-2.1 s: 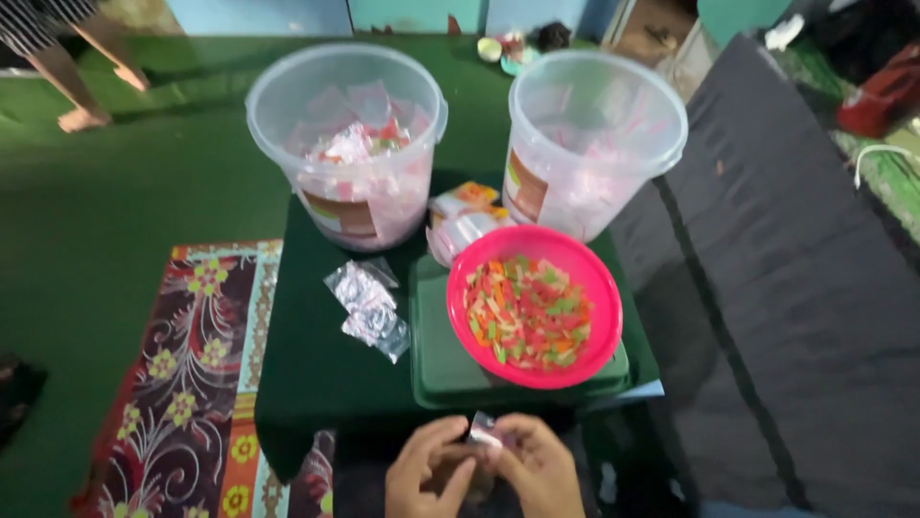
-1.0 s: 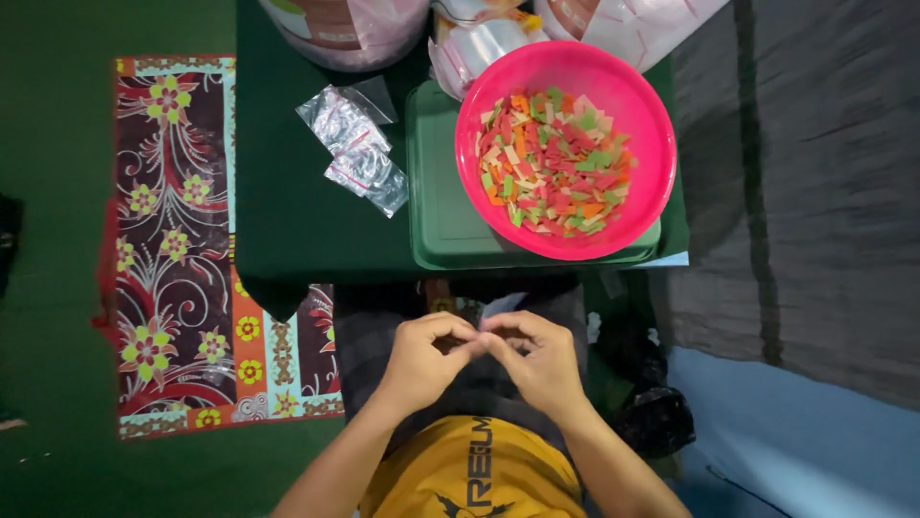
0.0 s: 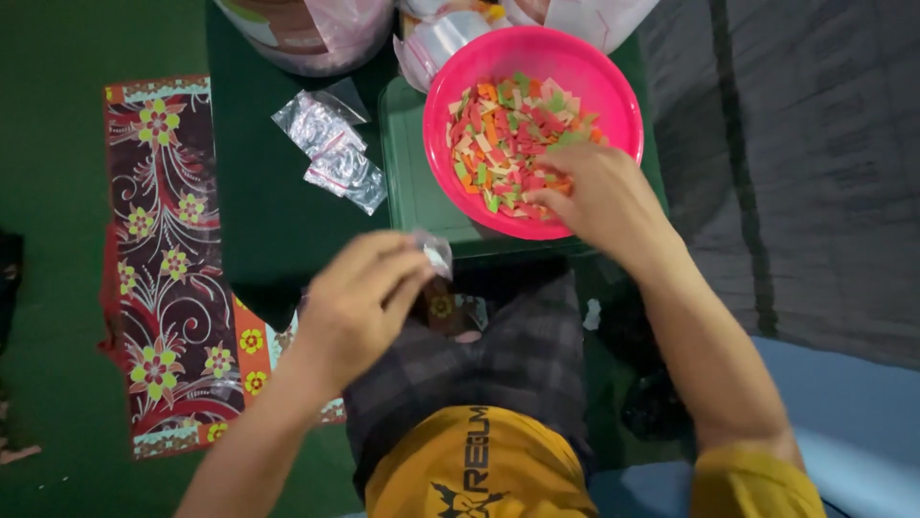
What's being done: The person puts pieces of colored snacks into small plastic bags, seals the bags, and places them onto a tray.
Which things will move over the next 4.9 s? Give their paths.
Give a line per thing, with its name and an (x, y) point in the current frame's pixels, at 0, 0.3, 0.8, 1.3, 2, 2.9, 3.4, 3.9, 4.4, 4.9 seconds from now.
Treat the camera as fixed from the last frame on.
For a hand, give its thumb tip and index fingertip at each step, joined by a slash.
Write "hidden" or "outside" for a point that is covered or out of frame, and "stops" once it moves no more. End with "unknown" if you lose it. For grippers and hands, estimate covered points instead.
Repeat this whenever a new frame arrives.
small clear zip bag: (433, 256) (435, 152) (478, 153) (490, 150) (498, 147) (482, 205) (480, 216) hidden hidden hidden
small clear zip bag: hidden hidden hidden hidden hidden hidden hidden hidden (339, 171) (328, 202)
left hand: (435, 273)/(433, 263) (433, 169)/(426, 161) (470, 154)/(475, 155) (476, 161)/(475, 127) (489, 143)/(485, 142) (478, 192)/(480, 181) (470, 202)/(469, 192) outside (341, 189)/(317, 162) (369, 252)/(332, 221)
right hand: (535, 192)/(542, 166) (524, 195)/(527, 176) (538, 152)/(534, 131) (503, 130)/(503, 98) (492, 164)/(517, 116) (482, 186)/(484, 172) (487, 198)/(490, 191) (520, 227)/(529, 214) (483, 313)/(485, 312) (439, 329)/(441, 326)

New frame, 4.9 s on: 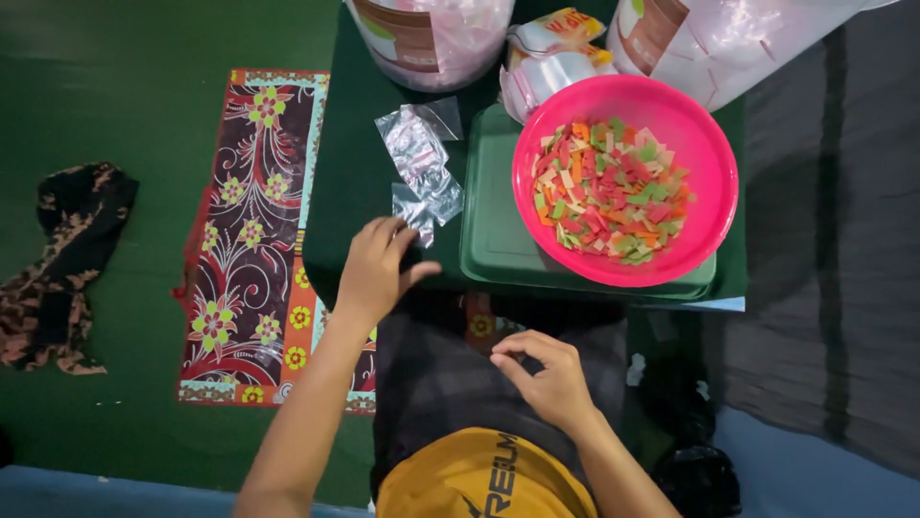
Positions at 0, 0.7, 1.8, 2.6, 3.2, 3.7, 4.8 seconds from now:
small clear zip bag: (413, 214) (492, 334) (511, 333) (520, 138) (537, 150) (557, 161) (562, 156)
left hand: (440, 268)/(412, 232) (480, 338)/(480, 336) (493, 361)/(502, 342) (513, 145)/(509, 145) (527, 154)/(522, 159) (554, 156)/(559, 113) (557, 169)/(566, 108)
right hand: (494, 357)/(495, 354) (505, 324)/(513, 299) (523, 342)/(524, 342) (539, 149)/(565, 139) (585, 117)/(587, 114) (569, 134)/(564, 125) (597, 118)/(600, 117)

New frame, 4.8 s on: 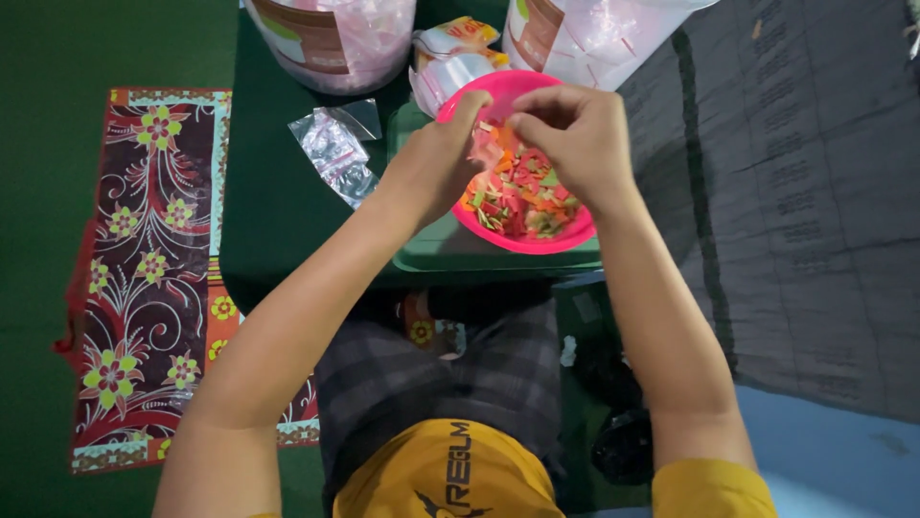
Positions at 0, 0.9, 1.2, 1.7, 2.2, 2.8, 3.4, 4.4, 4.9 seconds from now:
small clear zip bag: (486, 150) (487, 179) (482, 282) (470, 347) (441, 187) hidden hidden hidden hidden
small clear zip bag: (355, 183) (355, 183) (355, 183) (355, 183) (355, 183) (355, 183) (355, 183) (391, 280) (449, 348)
left hand: (484, 161)/(485, 107) (482, 178)/(482, 141) (472, 267)/(473, 263) (464, 343)/(463, 349) (396, 164)/(390, 160) (510, 311)/(536, 306) (534, 421)/(573, 399) (415, 298)/(407, 305) (468, 369)/(461, 325)
right hand: (512, 113)/(515, 113) (504, 183)/(509, 168) (493, 275)/(498, 274) (477, 347)/(473, 348) (502, 323)/(506, 320) (471, 366)/(472, 361) (460, 382)/(456, 382) (445, 358)/(454, 317) (466, 339)/(466, 337)

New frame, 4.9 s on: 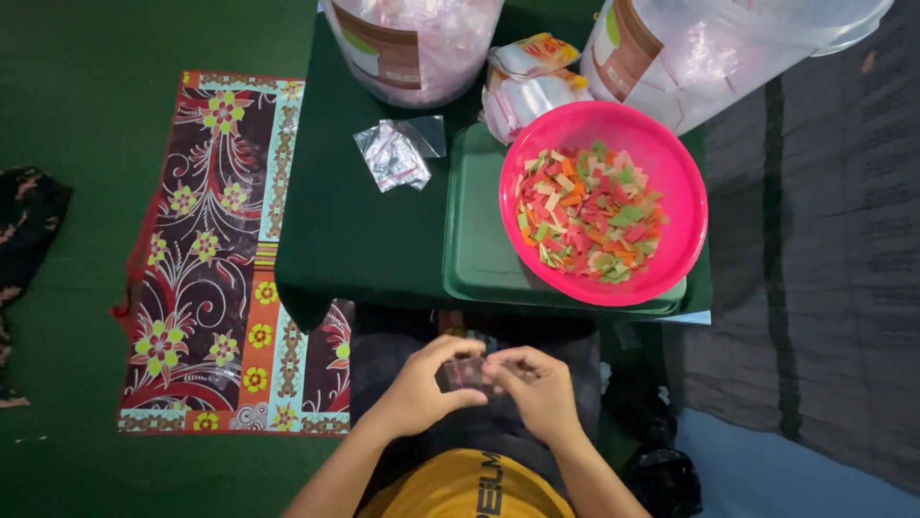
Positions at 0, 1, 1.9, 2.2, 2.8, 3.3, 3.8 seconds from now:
small clear zip bag: (469, 373) (487, 340) (477, 355) (492, 370) (489, 184) (515, 180) (534, 174)
left hand: (486, 398)/(484, 351) (477, 368)/(476, 365) (473, 393)/(485, 372) (461, 380)/(470, 368) (483, 202)/(481, 192) (503, 188)/(504, 182) (507, 191)/(534, 151)
right hand: (487, 366)/(487, 364) (477, 369)/(479, 362) (501, 376)/(507, 381) (516, 365)/(519, 369) (530, 227)/(532, 198) (557, 191)/(556, 172) (552, 164)/(542, 152)

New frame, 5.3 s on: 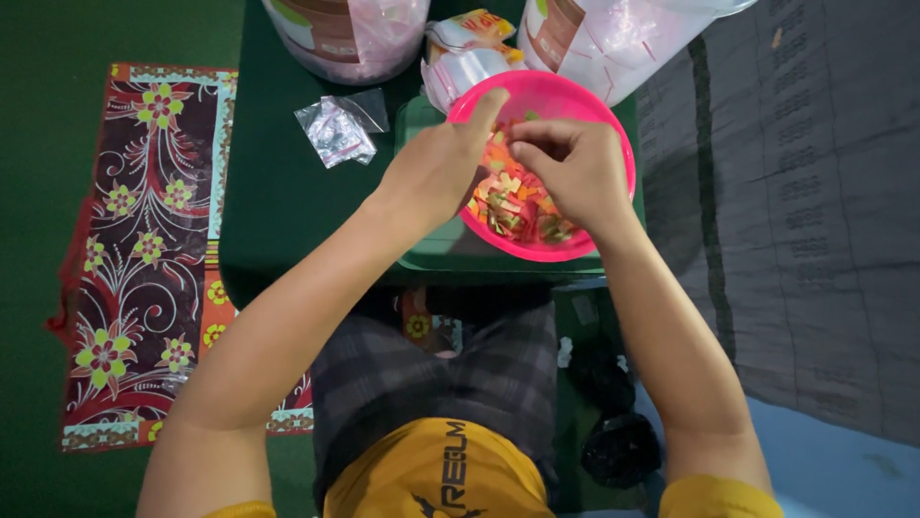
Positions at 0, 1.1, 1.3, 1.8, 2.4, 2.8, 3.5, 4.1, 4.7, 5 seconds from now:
small clear zip bag: (493, 152) (491, 248) (482, 259) outside hidden hidden hidden hidden hidden hidden
small clear zip bag: hidden hidden hidden hidden (364, 132) (360, 164) (483, 300) (478, 298) (462, 221) (474, 171)
left hand: (485, 165)/(500, 97) (492, 245)/(492, 237) (481, 246)/(482, 247) outside (369, 148)/(346, 116) (355, 183)/(352, 170) (445, 303)/(455, 304) (457, 334)/(469, 321) (456, 252)/(450, 235) (462, 192)/(458, 183)
right hand: (512, 142)/(511, 133) (491, 246)/(494, 236) (486, 255)/(489, 249) (527, 252)/(532, 245) (529, 310)/(530, 312) (472, 312)/(474, 302) (495, 311)/(524, 305) (483, 322)/(484, 325) (541, 189)/(549, 159) (513, 191)/(517, 165)

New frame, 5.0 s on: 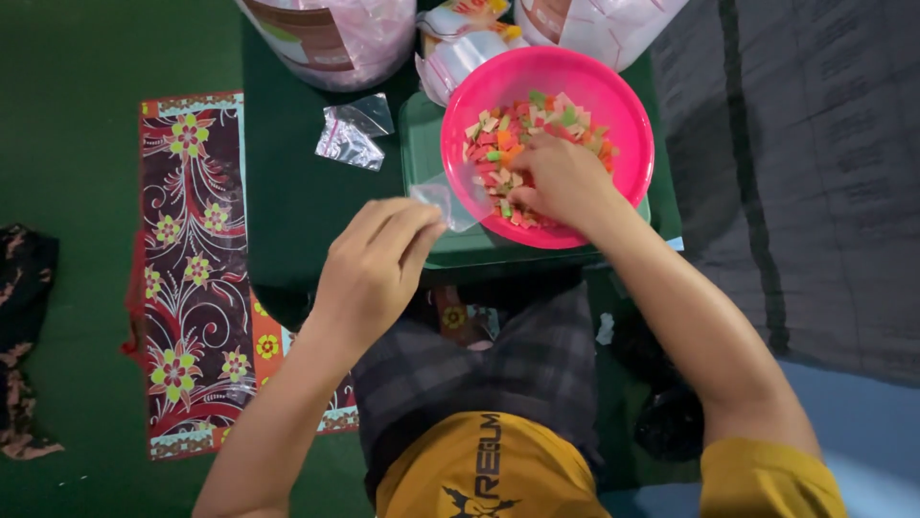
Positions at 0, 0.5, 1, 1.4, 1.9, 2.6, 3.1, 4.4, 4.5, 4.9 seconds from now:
small clear zip bag: (450, 201) (464, 156) (486, 154) (485, 150) (487, 151) (491, 179) (505, 262) hidden hidden hidden
left hand: (440, 225)/(435, 216) (457, 166)/(453, 149) (487, 172)/(480, 133) (483, 170)/(479, 118) (476, 171)/(476, 100) (486, 174)/(493, 152) (492, 247)/(497, 240) (503, 201)/(503, 185) (506, 219)/(528, 173) (500, 71)/(509, 90)
right hand: (511, 198)/(513, 170) (537, 155)/(534, 132) (494, 126)/(490, 112) (501, 126)/(486, 117) (512, 129)/(496, 103) (498, 173)/(497, 153) (495, 250)/(502, 240) (558, 293)/(560, 294) (551, 301)/(551, 303) (553, 307)/(557, 308)

